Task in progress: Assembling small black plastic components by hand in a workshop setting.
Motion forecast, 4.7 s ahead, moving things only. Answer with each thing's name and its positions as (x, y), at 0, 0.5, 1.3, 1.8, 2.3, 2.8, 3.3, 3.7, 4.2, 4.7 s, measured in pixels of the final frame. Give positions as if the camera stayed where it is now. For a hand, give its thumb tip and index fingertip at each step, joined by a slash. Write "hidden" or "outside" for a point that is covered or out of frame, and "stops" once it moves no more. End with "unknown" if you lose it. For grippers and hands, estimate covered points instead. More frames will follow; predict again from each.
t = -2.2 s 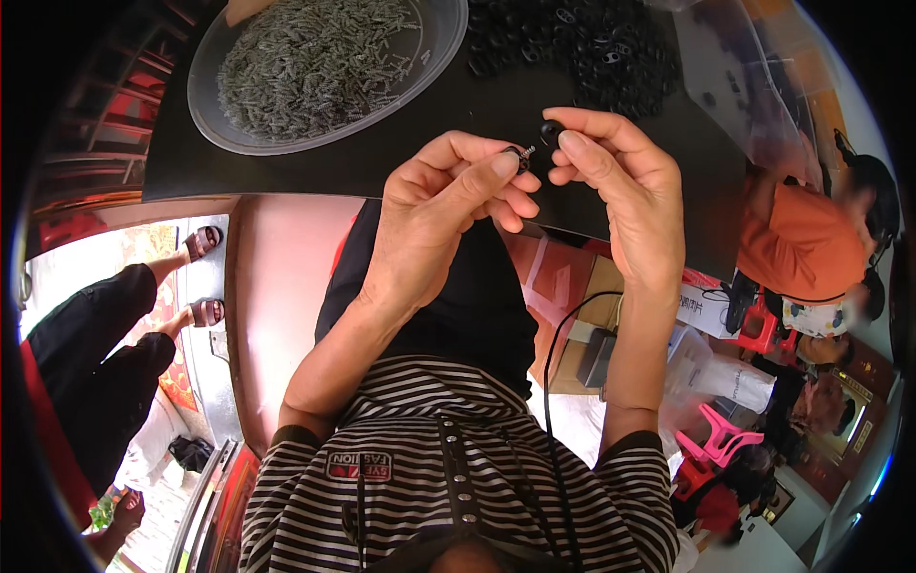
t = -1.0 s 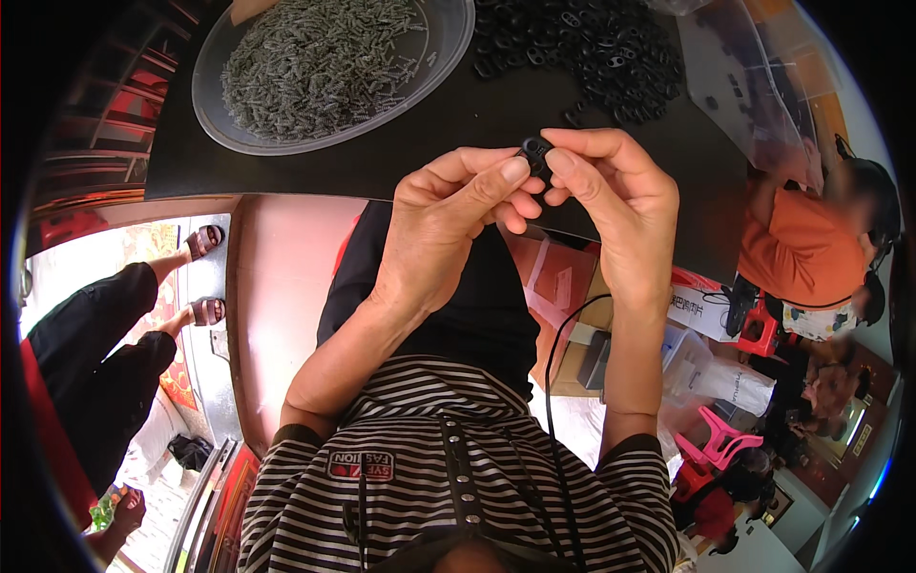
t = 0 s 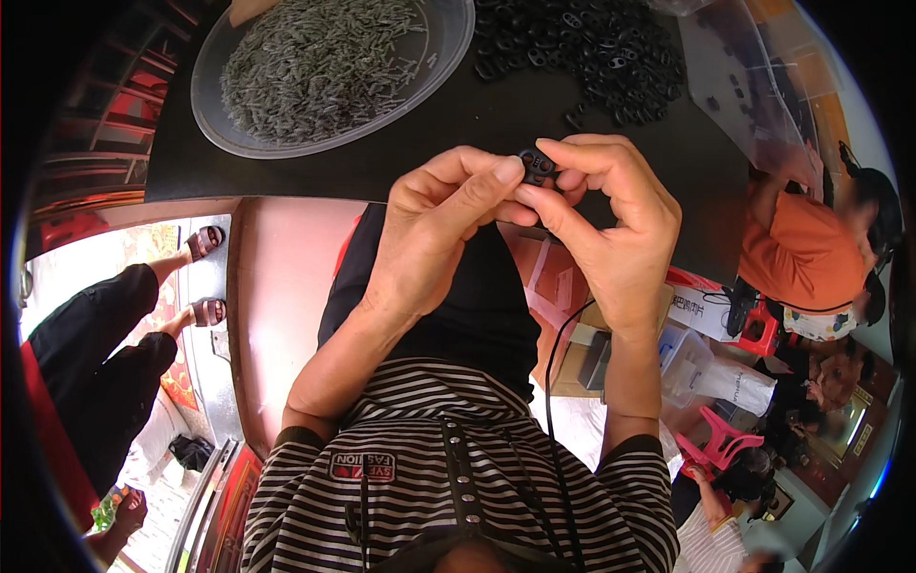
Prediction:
black plastic plunger insert: (534, 176) (540, 199) hidden hidden hidden hidden hidden hidden hidden hidden
black oval plastic shell: (538, 163) (543, 184) (691, 86) hidden hidden hidden hidden hidden hidden hidden
black plastic plunger insert: (580, 109) (580, 109) (580, 109) (580, 109) (581, 106) (576, 120) (537, 148) (505, 160) (499, 186) (496, 181)
left hand: (499, 167)/(521, 159) (518, 205)/(526, 160) (499, 155)/(512, 123) unknown
right hand: (535, 188)/(553, 146) (540, 212)/(554, 164) (699, 101)/(701, 90) (731, 77)/(737, 74) (596, 114)/(598, 102) (591, 129)/(595, 120) (556, 155)/(560, 140) (554, 141)/(551, 125) (424, 48)/(429, 38) (411, 51)/(420, 42)

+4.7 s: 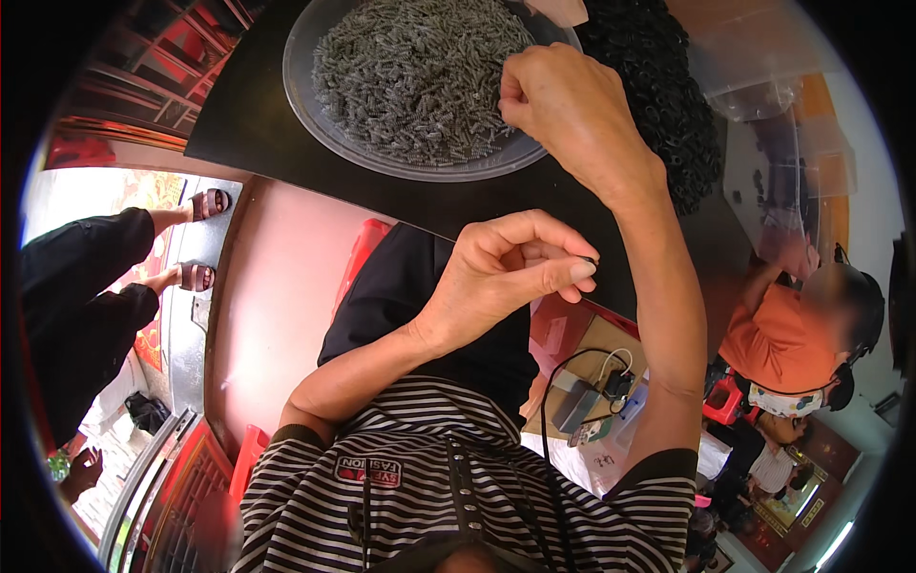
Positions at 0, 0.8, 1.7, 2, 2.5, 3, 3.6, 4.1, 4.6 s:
black plastic plunger insert: (590, 265) (569, 213) (601, 220) (617, 228) (615, 226) (607, 230) (603, 233) (601, 229) (622, 278)
small metal spring: hidden (571, 128) (613, 221) (624, 221) (628, 220) (613, 226) (605, 230) (606, 225) (623, 280)
left hand: (576, 268)/(582, 255) (551, 207)/(564, 199) (577, 208)/(593, 206) (593, 216)/(606, 211) (593, 217)/(604, 213) (590, 227)/(599, 217) (588, 233)/(597, 216) (591, 229)/(597, 219) (609, 275)/(615, 267)
right hand: (515, 98)/(524, 92) (593, 128)/(576, 111) (629, 223)/(609, 210) (637, 222)/(617, 219) (644, 222)/(634, 213) (632, 230)/(622, 219) (619, 232)/(615, 226) (666, 227)/(666, 217) (624, 221)/(634, 204)

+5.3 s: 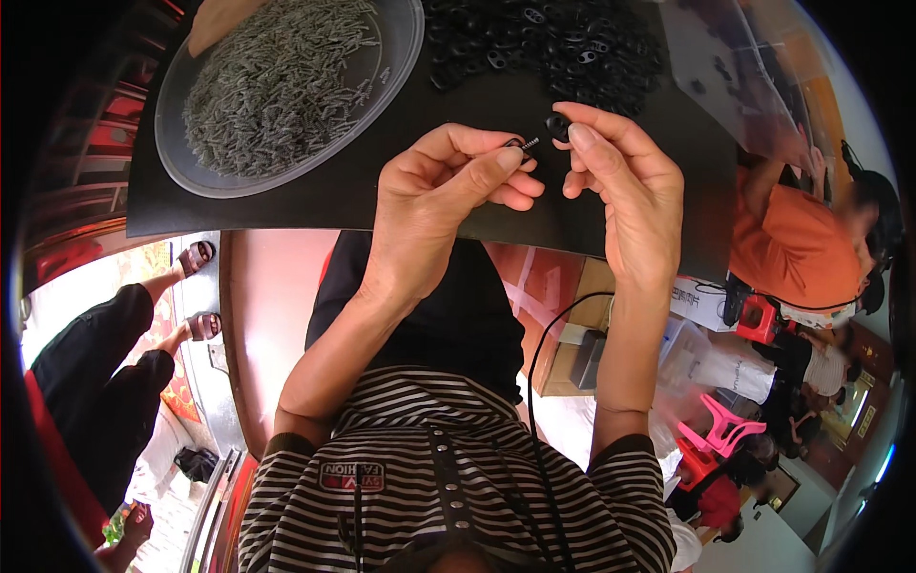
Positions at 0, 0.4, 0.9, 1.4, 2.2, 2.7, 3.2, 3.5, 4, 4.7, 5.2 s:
black plastic plunger insert: (515, 149) (506, 155) (507, 160) (507, 165) (508, 166) (511, 178) (517, 192) (514, 203) hidden hidden hidden
black oval plastic shell: (558, 127) (535, 144) (532, 147) (513, 159) (507, 159) (511, 171) (517, 180) (513, 191) (499, 181) (511, 149) (808, 78)
right hand: (579, 128)/(563, 110) (558, 147)/(549, 122) (558, 150)/(545, 127) (529, 176)/(527, 137) (509, 187)/(525, 137) (515, 188)/(527, 145) (523, 203)/(536, 154) (517, 217)/(525, 167) (501, 210)/(511, 161) (513, 176)/(529, 137) (803, 83)/(812, 78)

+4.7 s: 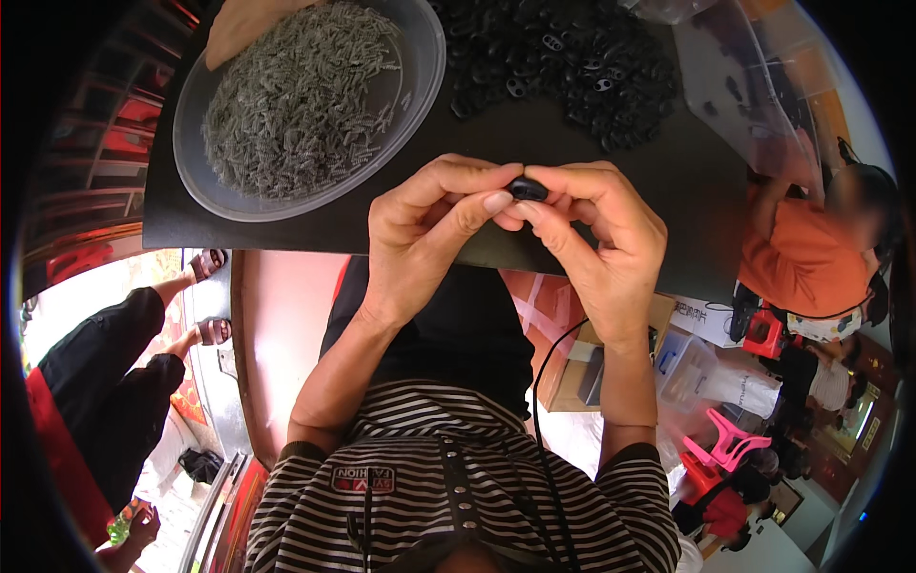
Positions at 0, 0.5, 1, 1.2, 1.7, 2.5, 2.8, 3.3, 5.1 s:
black oval plastic shell: (527, 189) (812, 98) hidden hidden hidden hidden hidden hidden hidden
black plastic plunger insert: hidden hidden hidden (627, 137) (601, 142) (563, 183) (564, 193) (473, 248) (447, 234)
left hand: (498, 200)/(513, 169) (512, 213)/(526, 191) (510, 210)/(523, 189) (516, 210)/(527, 189) (515, 206)/(525, 189) (553, 182)/(563, 171) (550, 194)/(558, 183) (460, 254)/(466, 243) (426, 243)/(434, 236)
right hand: (527, 209)/(543, 172) (810, 104)/(818, 97) (668, 129)/(667, 122) (646, 131)/(649, 127) (616, 132)/(610, 131) (605, 173)/(602, 161) (599, 185)/(588, 184) (473, 157)/(484, 147) (385, 50)/(376, 54)

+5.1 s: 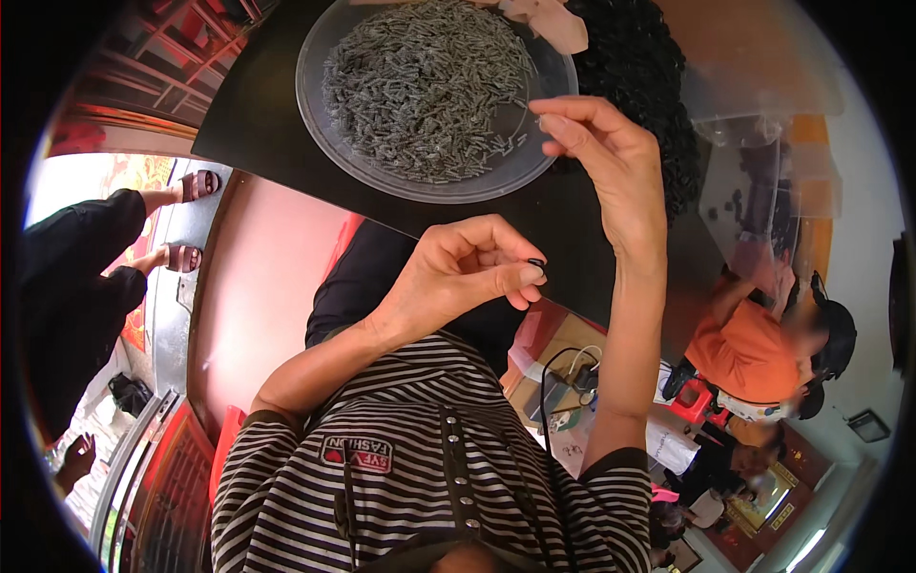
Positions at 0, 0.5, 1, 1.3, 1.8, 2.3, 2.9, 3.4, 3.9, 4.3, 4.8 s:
black plastic plunger insert: (537, 266) (539, 269) (536, 264) (533, 262) (538, 268) (564, 246) (571, 242) (569, 239) (575, 245) (570, 246) (571, 252)
small metal spring: (540, 120) (552, 127) hidden hidden hidden (581, 241) (583, 240) (580, 240) (587, 248) (587, 250) (587, 256)
left hand: (530, 270)/(531, 265) (536, 274)/(537, 269) (530, 267)/(534, 262) (526, 266)/(530, 260) (534, 273)/(537, 266) (557, 248)/(566, 238) (565, 241)/(572, 236) (565, 243)/(571, 239) (573, 247)/(578, 241) (576, 249)/(576, 246) (576, 255)/(576, 252)
right hand: (559, 113)/(542, 105) (558, 134)/(551, 111) (553, 137)/(548, 105) (546, 127)/(540, 105) (546, 118)/(536, 108) (598, 238)/(594, 221) (597, 243)/(591, 230) (591, 246)/(588, 236) (598, 247)/(594, 239) (638, 259)/(645, 250) (631, 250)/(637, 241)

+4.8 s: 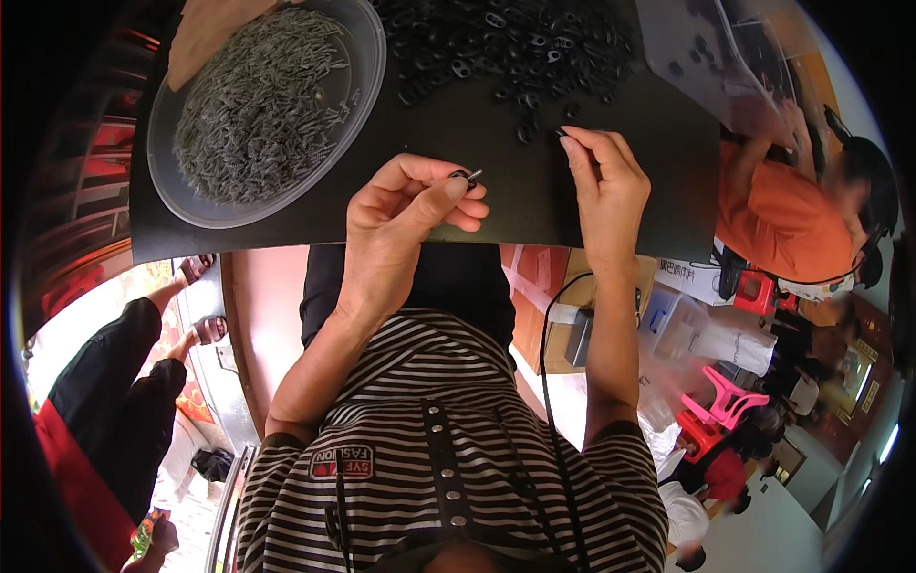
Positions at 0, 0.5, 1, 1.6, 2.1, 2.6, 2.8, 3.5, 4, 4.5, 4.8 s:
small metal spring: (475, 175) (492, 164) (473, 161) hidden hidden hidden hidden hidden hidden hidden hidden
black oval plastic shell: (558, 136) (509, 146) (486, 149) (481, 175) (481, 175) (478, 173) (476, 166) (475, 178) (466, 171) (461, 205) (460, 207)
left hand: (454, 180)/(461, 176) (467, 171)/(474, 164) (453, 171)/(457, 164) (449, 183)/(457, 173) (451, 186)/(466, 173) (454, 184)/(464, 169) (452, 183)/(461, 172) (456, 179)/(463, 177) (459, 180)/(464, 176) (456, 231)/(466, 181) (450, 237)/(462, 183)
right hand: (566, 144)/(569, 129) (535, 137)/(522, 150) (512, 141)/(500, 151) (492, 179)/(498, 179) (495, 174)/(501, 177) (486, 185)/(494, 174) (473, 197)/(481, 154) (471, 195)/(480, 157) (475, 193)/(481, 161) (465, 230)/(489, 199) (460, 241)/(482, 201)

